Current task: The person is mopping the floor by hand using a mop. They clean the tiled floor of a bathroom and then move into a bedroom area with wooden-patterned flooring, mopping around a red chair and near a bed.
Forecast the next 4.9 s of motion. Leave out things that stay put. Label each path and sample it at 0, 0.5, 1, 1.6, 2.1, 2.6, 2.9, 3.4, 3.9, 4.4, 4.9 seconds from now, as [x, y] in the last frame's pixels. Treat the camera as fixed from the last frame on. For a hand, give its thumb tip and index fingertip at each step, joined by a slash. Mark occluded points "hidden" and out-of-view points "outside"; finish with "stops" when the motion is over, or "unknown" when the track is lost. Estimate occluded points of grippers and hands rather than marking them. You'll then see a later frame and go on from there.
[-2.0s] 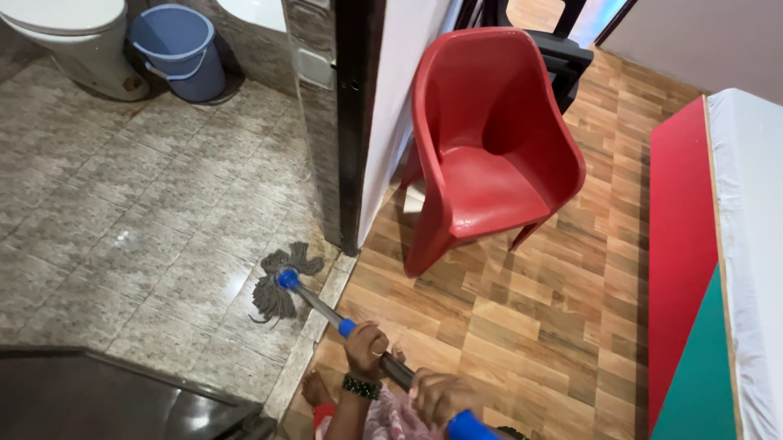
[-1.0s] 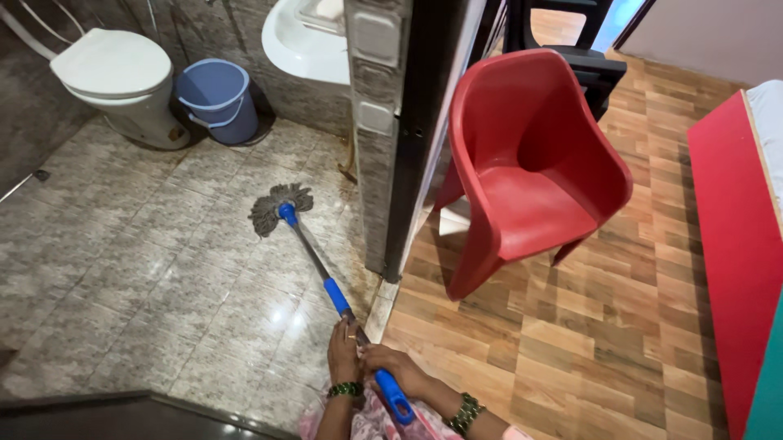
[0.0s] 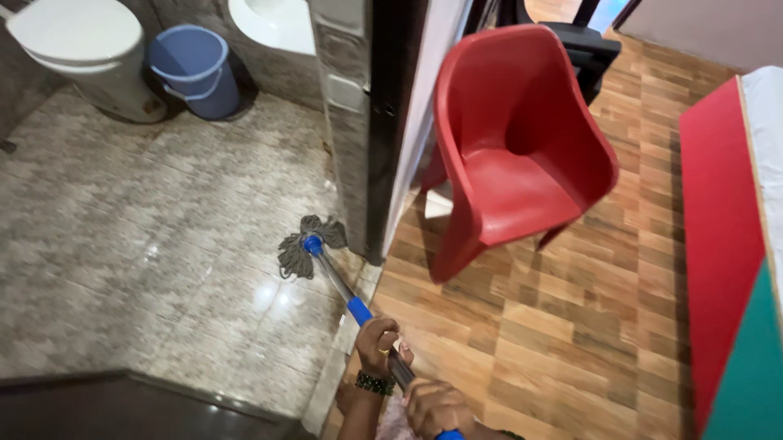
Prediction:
string mop with blue and steel handle: [358, 310] [287, 235] [351, 293] [442, 372] [323, 289] [293, 283] [371, 337] [428, 386] [283, 323] [257, 318] [395, 408]
left hand: [404, 339]/[393, 335] [311, 277]/[307, 261] [394, 331]/[378, 310] [526, 402]/[505, 397] [377, 318]/[367, 309] [322, 314]/[325, 309] [418, 358]/[412, 355] [518, 395]/[498, 395] [349, 332]/[333, 326] [296, 334]/[294, 328] [473, 400]/[443, 391]
right hand: [431, 372]/[449, 383] [290, 328]/[294, 312] [399, 414]/[397, 377] outside [390, 379]/[391, 374] [330, 394]/[330, 364] outside/[455, 413] outside [361, 391]/[363, 381] [325, 416]/[312, 381] outside

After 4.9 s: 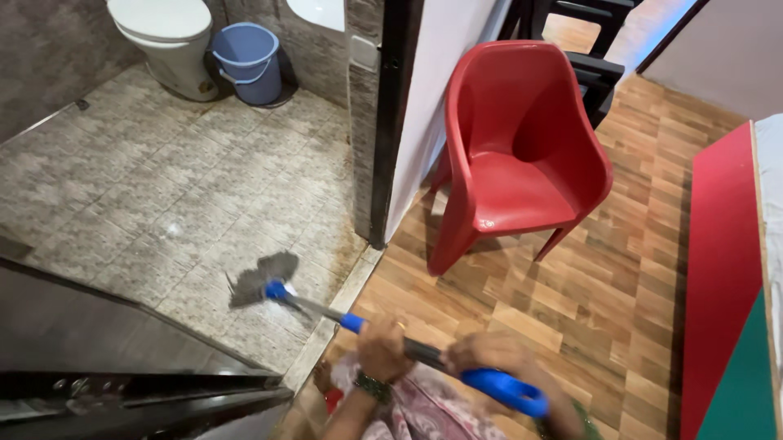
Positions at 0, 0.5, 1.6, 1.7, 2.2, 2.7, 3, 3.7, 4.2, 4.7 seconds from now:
string mop with blue and steel handle: [352, 323] [374, 339] [264, 286] [281, 290] [376, 314] [297, 248] [261, 219] [318, 272] [354, 296] [287, 194]
left hand: [429, 341]/[403, 331] [452, 356]/[435, 350] [322, 314]/[302, 293] [344, 313]/[318, 291] [443, 327]/[430, 310] [339, 276]/[332, 258] [281, 254]/[278, 237] [367, 301]/[351, 287] [406, 322]/[399, 316] [311, 227]/[310, 219]
right hand: [479, 412]/[457, 367] [506, 401]/[500, 398] [334, 360]/[329, 331] [360, 363]/[352, 333] [540, 429]/[505, 403] [336, 338]/[347, 330] [278, 299]/[284, 292] [356, 367]/[366, 358] [455, 411]/[448, 415] [284, 270]/[302, 272]

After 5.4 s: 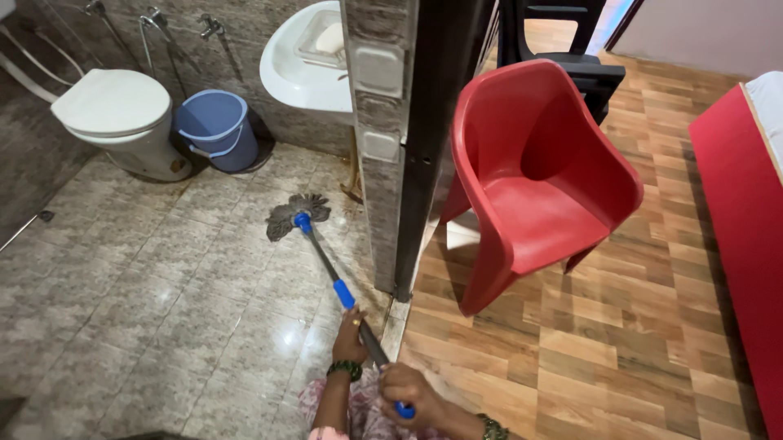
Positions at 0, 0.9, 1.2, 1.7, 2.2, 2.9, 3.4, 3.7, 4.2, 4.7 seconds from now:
string mop with blue and steel handle: [344, 293] [524, 435] [438, 390] [308, 320] [373, 361] outside [340, 395] [271, 359] [347, 399] outside
left hand: [378, 333]/[364, 309] outside/[593, 439] [501, 406]/[490, 404] [333, 341]/[335, 330] [421, 363]/[400, 361] outside [381, 390]/[373, 393] [307, 371]/[289, 363] [402, 409]/[377, 396] outside
right hand: [377, 403]/[385, 402] outside outside [361, 417]/[368, 410] outside outside outside outside outside outside

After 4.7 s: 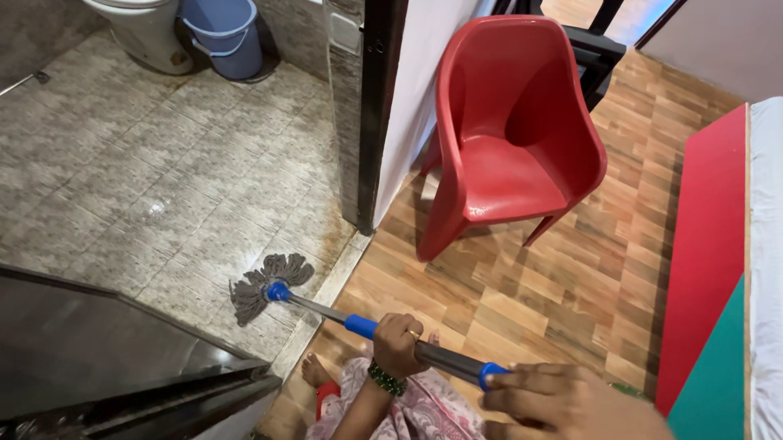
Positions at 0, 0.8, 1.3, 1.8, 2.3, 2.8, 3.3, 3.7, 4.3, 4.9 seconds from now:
string mop with blue and steel handle: [361, 326] [206, 241] [212, 252] [316, 310] [318, 341] [189, 268] [204, 275] [325, 324] [278, 292] [194, 214]
left hand: [436, 335]/[416, 338] [257, 262]/[251, 263] [254, 284]/[251, 274] [397, 320]/[376, 315] [398, 349]/[380, 357] [260, 283]/[246, 288] [277, 295]/[254, 295] [411, 336]/[383, 332] [335, 312]/[320, 306] [244, 245]/[232, 238]
right hand: [511, 439]/[497, 423] [248, 324]/[245, 310] [275, 330]/[275, 324] [461, 379]/[435, 364] [461, 438]/[449, 425] [257, 343]/[257, 336] [274, 344]/[281, 342] [498, 432]/[519, 423] [384, 403]/[384, 401] [216, 295]/[220, 298]

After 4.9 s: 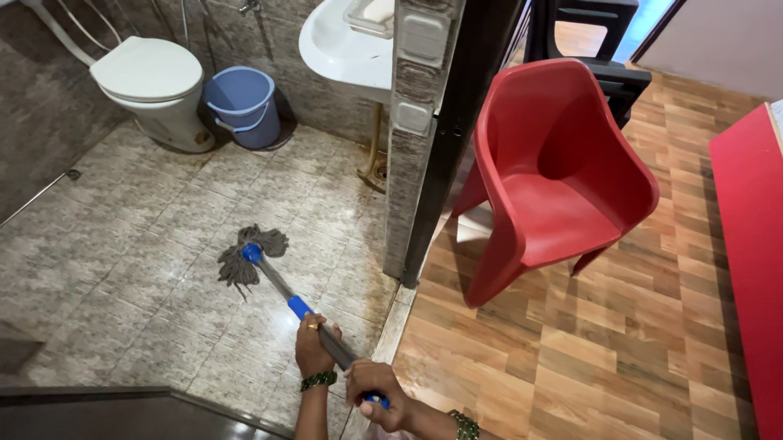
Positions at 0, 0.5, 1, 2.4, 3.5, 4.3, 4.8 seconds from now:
string mop with blue and steel handle: [300, 308] [409, 355] [532, 425] [370, 289] [391, 301] [391, 289] [509, 395]
left hand: [336, 325]/[324, 320] [452, 361]/[431, 346] [579, 427]/[570, 417] [400, 327]/[383, 307] [424, 328]/[412, 328] [431, 329]/[415, 318] [606, 419]/[580, 412]
right hand: [365, 408]/[359, 406] outside outside [424, 404]/[429, 400] [457, 407]/[458, 405] [464, 401]/[461, 392] outside

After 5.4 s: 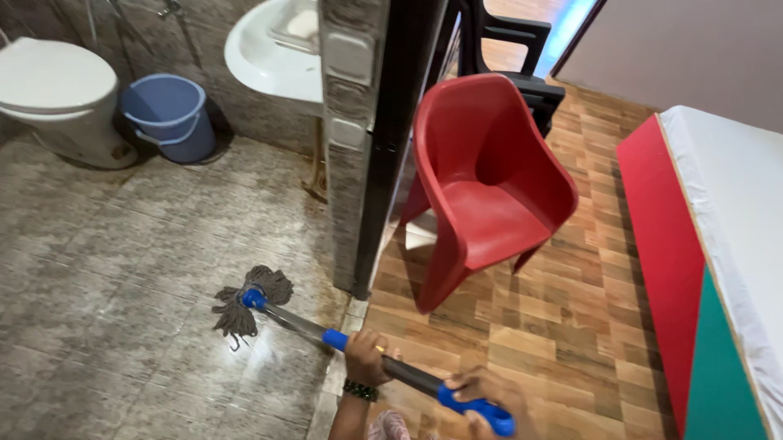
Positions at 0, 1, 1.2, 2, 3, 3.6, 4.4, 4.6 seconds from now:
string mop with blue and steel handle: [335, 340] [348, 400] [388, 428] [244, 341] [425, 426] [332, 395] [273, 381] [342, 398]
left hand: [397, 347]/[384, 348] [407, 410]/[386, 407] [455, 433]/[437, 432] [287, 348]/[274, 346] [503, 416]/[471, 422] [390, 391]/[375, 393] [321, 394]/[302, 385] [387, 407]/[371, 398]
right hand: [468, 413]/[463, 399] outside outside outside/[321, 438] [604, 413]/[656, 432] outside outside outside

